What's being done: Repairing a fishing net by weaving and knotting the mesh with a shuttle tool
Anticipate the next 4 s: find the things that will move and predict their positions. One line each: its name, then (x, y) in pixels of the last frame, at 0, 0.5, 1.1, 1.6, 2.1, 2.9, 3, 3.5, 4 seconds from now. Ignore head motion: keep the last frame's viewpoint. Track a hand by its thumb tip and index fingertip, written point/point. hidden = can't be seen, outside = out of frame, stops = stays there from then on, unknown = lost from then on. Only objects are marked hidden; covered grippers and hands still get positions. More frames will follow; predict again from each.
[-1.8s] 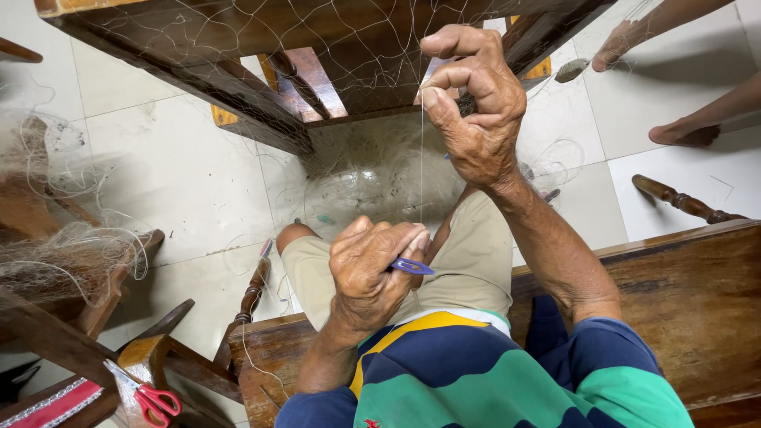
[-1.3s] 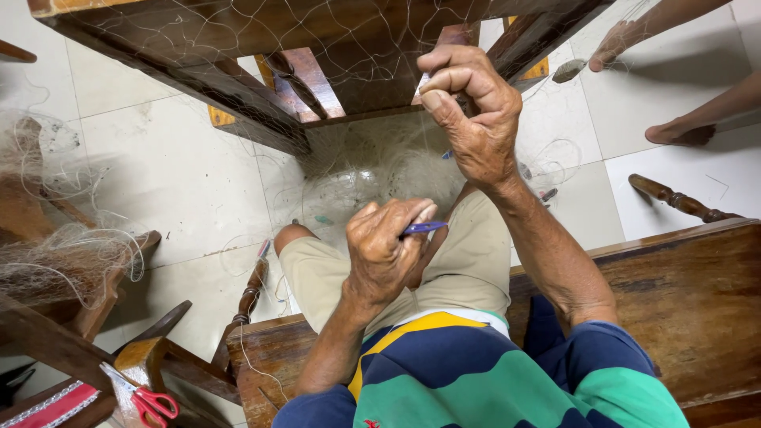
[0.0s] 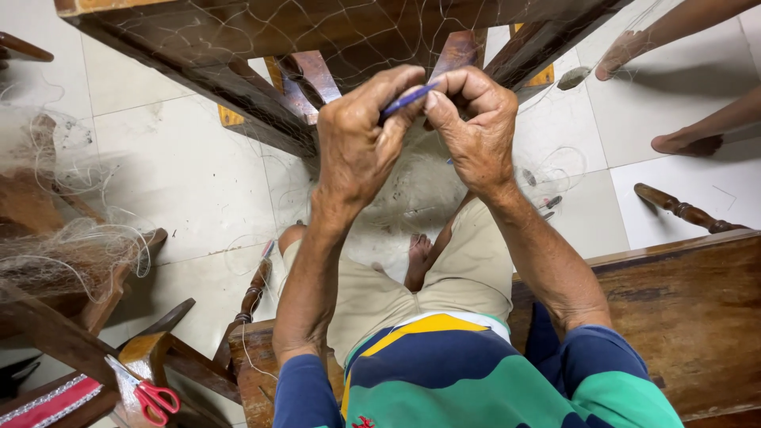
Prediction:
purple netting shuttle: (402, 101) (403, 93) (388, 100) (383, 110) (385, 110) (258, 185) (275, 189) (328, 201) (282, 187)
translucent nylon fishing net: (386, 50) (393, 51) (387, 54) (393, 58) (396, 62) (401, 59) (396, 62) (402, 56) (397, 63)
left hand: (425, 97)/(417, 70) (419, 89)/(418, 94) (400, 89)/(402, 96) (407, 103)/(398, 74) (375, 129)/(376, 111) (247, 181)/(250, 173) (267, 187)/(268, 178) (324, 206)/(331, 195) (280, 187)/(285, 178)
right hand: (426, 93)/(429, 98) (430, 93)/(432, 99) (433, 98)/(432, 104) (439, 101)/(436, 102) (447, 100)/(447, 101) (451, 92)/(449, 95) (447, 94)/(444, 96) (457, 73)/(457, 76) (445, 91)/(447, 95)

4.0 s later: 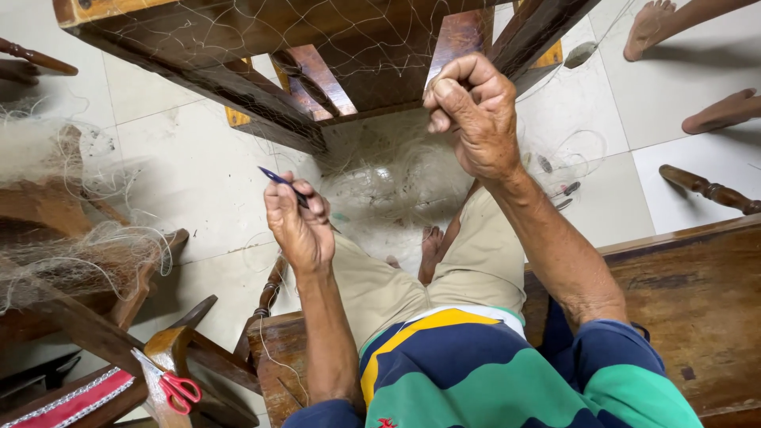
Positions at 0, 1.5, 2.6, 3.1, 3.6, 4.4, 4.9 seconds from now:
purple netting shuttle: (285, 187) (433, 70) (541, 183) (510, 280) (517, 309) (369, 184) (381, 101)
translucent nylon fishing net: (388, 57) (427, 22) (387, 46) (379, 53) (374, 57) (378, 62) (385, 56)
left hand: (283, 188)/(288, 179) (412, 57)/(418, 50) (543, 183)/(570, 181) (528, 261)/(542, 255) (515, 301)/(521, 292) (380, 187)/(382, 166) (407, 99)/(413, 108)
right hand: (438, 83)/(441, 86) (446, 80)/(454, 84) (436, 75)/(435, 81) (437, 91)/(438, 95) (431, 104)/(433, 105) stops

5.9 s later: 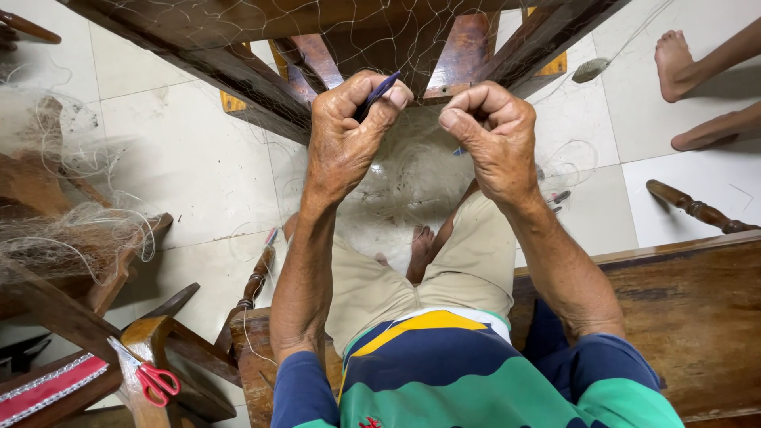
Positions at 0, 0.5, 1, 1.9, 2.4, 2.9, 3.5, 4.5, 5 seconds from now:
purple netting shuttle: (376, 94) (368, 94) (376, 93) (416, 98) (422, 107) (402, 104) (407, 108) (419, 118) (415, 114)
translucent nylon fishing net: (388, 50) (383, 50) (387, 49) (408, 50) (413, 51) (402, 55) (405, 55) stops
left hand: (399, 91)/(406, 107) (390, 90)/(396, 107) (398, 89)/(403, 107) (442, 108)/(437, 116) (454, 120)/(450, 111) (429, 109)/(420, 121) (434, 119)/(419, 127) (446, 130)/(446, 124) (439, 125)/(439, 124)
right hand: (443, 112)/(451, 113) (451, 117)/(460, 119) (451, 129)/(461, 134) (451, 135)/(459, 139) (447, 139)/(454, 145) (458, 137)/(466, 141) (454, 142)/(462, 148) (443, 145)/(448, 150) (445, 145)/(451, 152)

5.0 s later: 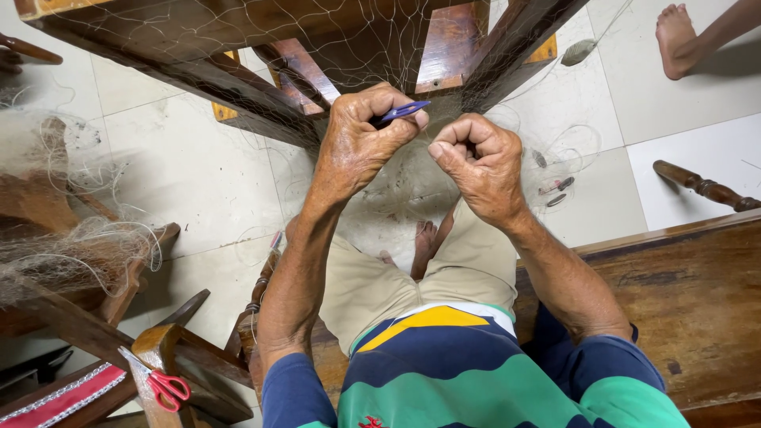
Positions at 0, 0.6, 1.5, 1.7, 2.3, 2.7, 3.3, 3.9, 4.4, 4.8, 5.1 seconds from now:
purple netting shuttle: (398, 113) (400, 112) (340, 159) (365, 191) (391, 243) (388, 195) (374, 192) (384, 195) (392, 195) stops
translucent nylon fishing net: (390, 56) (392, 54) (381, 64) (382, 65) (381, 74) (390, 72) (389, 70) (383, 74) (372, 76) (367, 79) (364, 80)
left hand: (423, 123)/(423, 121) (421, 117)/(420, 121) (383, 150)/(382, 96) (386, 151)/(381, 119) (413, 211)/(416, 184) (430, 167)/(436, 149) (417, 164)/(424, 161) (422, 170)/(433, 170) (428, 171)/(438, 169) (429, 168)/(436, 165) (426, 166)/(433, 161)
right hand: (432, 142)/(439, 149) (434, 151)/(440, 161) (454, 133)/(462, 140) (458, 126)/(465, 135) (448, 153)/(457, 153) (432, 168)/(436, 171) (444, 115)/(431, 99) (426, 118)/(426, 93) (423, 110)/(419, 109) (430, 124)/(427, 127) (438, 137)/(435, 139)

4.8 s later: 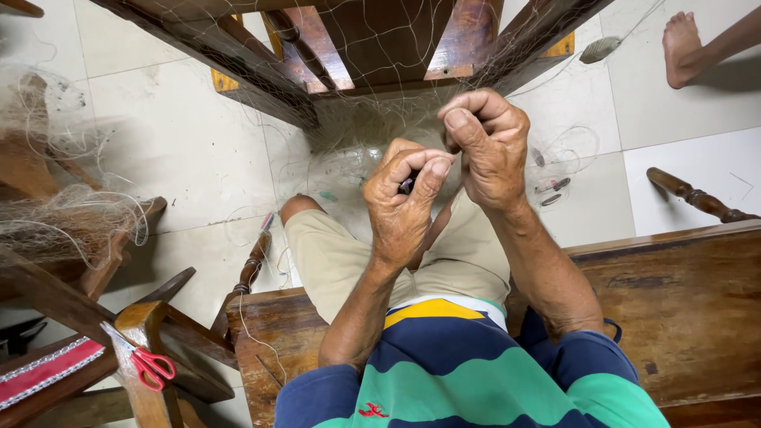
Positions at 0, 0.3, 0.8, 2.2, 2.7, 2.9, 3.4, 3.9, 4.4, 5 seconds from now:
right hand: (446, 111)/(442, 114) (453, 125)/(449, 127) (461, 136)/(456, 138) (469, 137)/(464, 136) (469, 133)/(465, 137) (470, 132)/(464, 137) (472, 129)/(462, 135) (480, 138)/(471, 123) (457, 135)/(473, 117) (448, 139)/(474, 116)

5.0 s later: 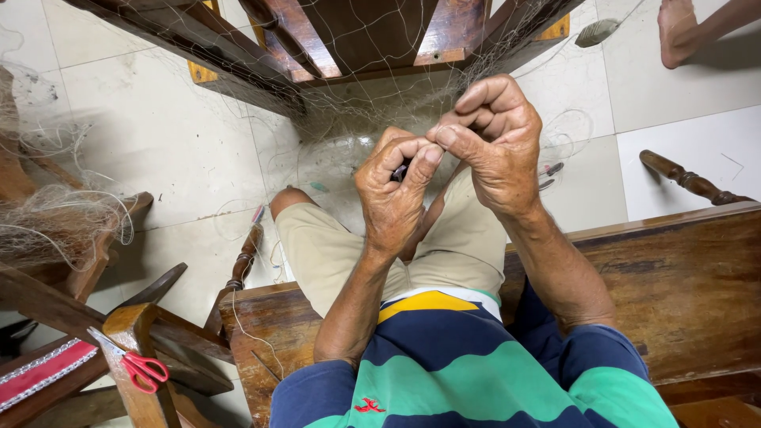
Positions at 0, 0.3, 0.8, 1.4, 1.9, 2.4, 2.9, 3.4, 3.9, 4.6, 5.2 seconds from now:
purple netting shuttle: (400, 171) (385, 180) (392, 173) (409, 142) (405, 133) (436, 111) (425, 134) (363, 214) (310, 177) (322, 234) hidden
translucent nylon fishing net: (371, 53) (369, 56) (363, 61) (365, 58) (367, 54) (372, 47) (371, 51) (355, 72) (334, 90) (340, 101) (272, 72)
left hand: (434, 149)/(437, 152) (414, 164)/(421, 149) (403, 173)/(416, 163) (406, 155)/(413, 146) (397, 150)/(387, 130) (432, 126)/(425, 93) (425, 136)/(421, 117) (378, 210)/(369, 190) (305, 180)/(315, 162) (314, 243)/(328, 224) (473, 76)/(466, 43)
right hand: (440, 131)/(467, 106) (440, 127)/(468, 102) (440, 123)/(467, 98) (436, 123)/(464, 99) (435, 116)/(462, 98) (433, 114)/(458, 95) (429, 118)/(454, 97) (429, 115)/(454, 99) (425, 124)/(453, 108) (431, 140)/(456, 134) (428, 145)/(440, 139)

